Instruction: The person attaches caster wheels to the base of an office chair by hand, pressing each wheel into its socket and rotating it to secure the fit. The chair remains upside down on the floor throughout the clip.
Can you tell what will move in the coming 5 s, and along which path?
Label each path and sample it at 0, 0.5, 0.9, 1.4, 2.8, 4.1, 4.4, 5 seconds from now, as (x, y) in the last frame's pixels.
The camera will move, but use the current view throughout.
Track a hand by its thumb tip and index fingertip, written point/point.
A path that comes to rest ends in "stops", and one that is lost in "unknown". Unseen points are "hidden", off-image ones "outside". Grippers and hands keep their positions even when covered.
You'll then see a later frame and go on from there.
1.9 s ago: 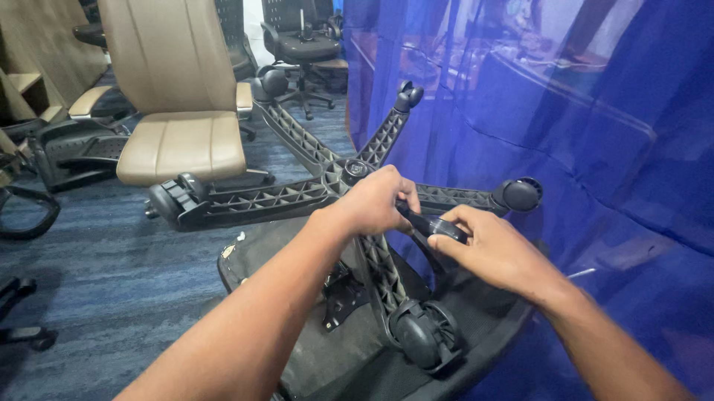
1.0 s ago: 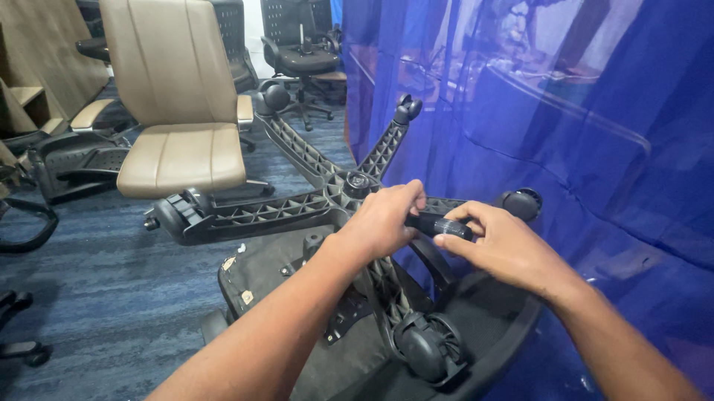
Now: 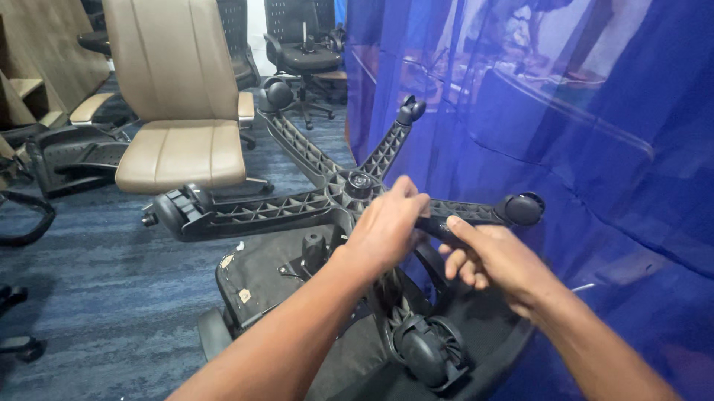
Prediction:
left hand: (420, 236)/(420, 213) (417, 245)/(418, 220) (421, 252)/(425, 222) (416, 240)/(422, 208) (421, 234)/(420, 208) (417, 240)/(419, 217) (427, 236)/(419, 201) (418, 233)/(415, 204)
right hand: (453, 222)/(444, 250) (457, 217)/(444, 258) (456, 235)/(443, 265) (459, 224)/(440, 255) (454, 224)/(452, 228) (439, 230)/(443, 226) (452, 206)/(459, 233) (448, 204)/(448, 244)

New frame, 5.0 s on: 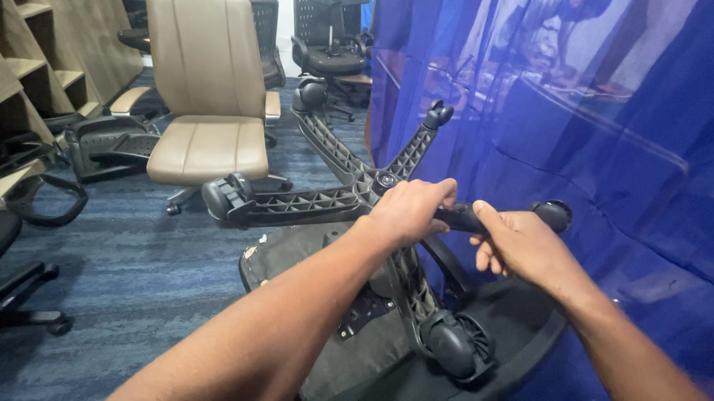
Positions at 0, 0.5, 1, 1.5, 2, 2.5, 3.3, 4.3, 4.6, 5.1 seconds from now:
right hand: (476, 203)/(473, 244) (472, 206)/(470, 239) (475, 217)/(468, 243) (478, 217)/(466, 238) (477, 224)/(473, 245) (471, 227)/(470, 244) (474, 226)/(484, 233) (479, 228)/(478, 237) (480, 214)/(472, 237) (478, 227)/(480, 239)

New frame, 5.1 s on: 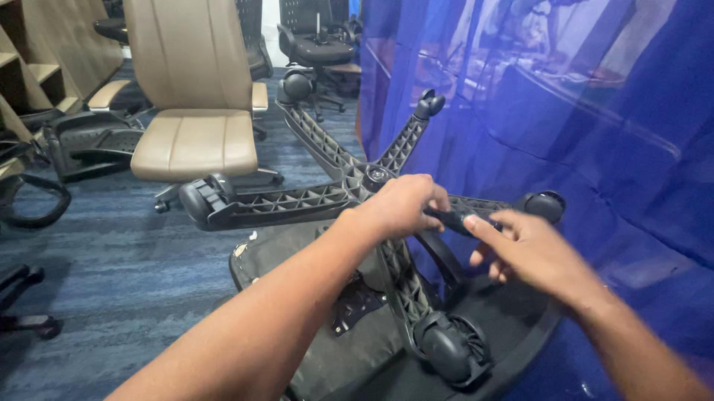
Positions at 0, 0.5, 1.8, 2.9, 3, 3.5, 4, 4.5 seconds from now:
black office chair with five-star wheeled base: (393, 254) (393, 254) (424, 294) (413, 288) (413, 285) (411, 276) (408, 270) (405, 268)
right hand: (474, 225)/(477, 237) (470, 217)/(464, 269) (483, 220)/(484, 219) (477, 229)/(469, 245) (480, 222)/(468, 240) (475, 219)/(466, 233) (468, 225)/(485, 225) (466, 234)/(482, 220)

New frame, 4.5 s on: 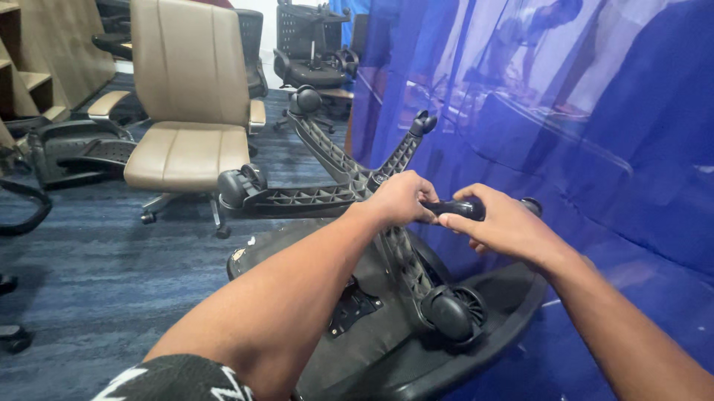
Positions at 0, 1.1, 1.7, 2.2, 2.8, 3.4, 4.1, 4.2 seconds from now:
black-handled screwdriver: (446, 208) (444, 208) (412, 227) (365, 271) (415, 279) (418, 294) (288, 308) (282, 294)
black office chair with five-star wheeled base: (397, 247) (369, 280) (356, 259) (363, 242) (363, 254) (352, 267) (355, 266) (354, 262)
left hand: (432, 224)/(433, 205) (397, 270)/(395, 257) (324, 252)/(347, 235) (287, 224)/(307, 211) (278, 217)/(291, 208) (283, 207)/(285, 198) (344, 246)/(320, 229) (313, 258)/(310, 225)
right hand: (450, 221)/(463, 211) (477, 211)/(472, 238) (445, 232)/(443, 228) (407, 272)/(398, 289) (450, 291)/(438, 286) (451, 324)/(456, 316) (298, 343)/(318, 326) (290, 329)/(308, 322)

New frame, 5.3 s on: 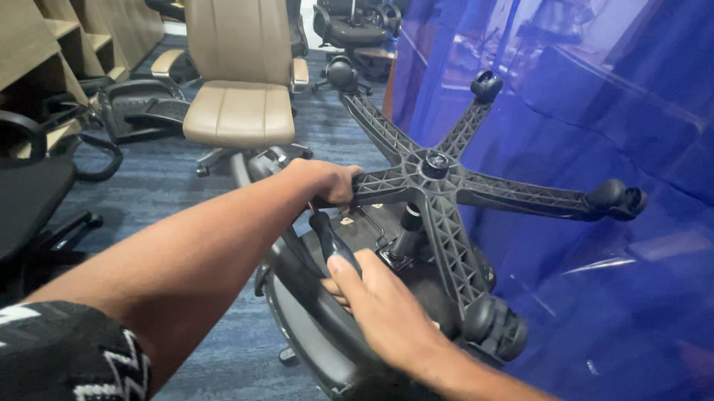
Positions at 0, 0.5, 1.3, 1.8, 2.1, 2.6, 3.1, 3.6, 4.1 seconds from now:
black-handled screwdriver: (328, 236) (390, 200) (397, 203) (399, 210) (408, 213) (456, 228) (466, 206) (455, 202) (481, 192)
black office chair with five-star wheeled base: (415, 232) (394, 232) (400, 255) (415, 247) (426, 250) (396, 242) (379, 234) (379, 237) (399, 254)
left hand: (346, 214)/(360, 176) (342, 130)/(322, 94) (258, 193)/(233, 159) (250, 195)/(228, 156) (284, 186)/(244, 119) (305, 203)/(310, 162) (302, 180)/(305, 144) (388, 212)/(390, 190) (455, 221)/(448, 193)
right hand: (337, 261)/(339, 274) (430, 209)/(426, 230) (431, 233)/(421, 230) (431, 242)/(423, 223) (441, 237)/(424, 229) (486, 236)/(477, 216) (493, 214)/(489, 196) (479, 210)/(482, 192) (467, 194)/(489, 213)

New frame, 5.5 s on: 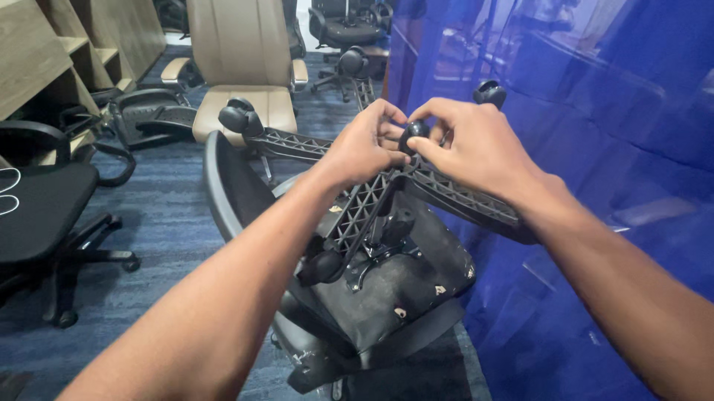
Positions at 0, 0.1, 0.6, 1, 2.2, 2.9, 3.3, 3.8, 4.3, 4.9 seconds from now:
black-handled screwdriver: (413, 137) (415, 134) (404, 127) (389, 135) (419, 124) (421, 125) (424, 126) (422, 134) (417, 129) (424, 121)
left hand: (410, 163)/(405, 128) (413, 160)/(406, 131) (406, 164)/(393, 131) (386, 164)/(389, 131) (413, 152)/(408, 128) (421, 155)/(423, 134) (421, 156)/(413, 126) (417, 161)/(414, 132) (413, 161)/(417, 133) (417, 156)/(414, 127)
right hand: (417, 145)/(421, 126) (405, 141)/(428, 131) (390, 127)/(421, 127) (380, 142)/(394, 130) (403, 130)/(437, 128) (409, 136)/(437, 123) (411, 134)/(434, 128) (423, 140)/(418, 129) (420, 136)/(411, 121) (416, 127)/(426, 116)

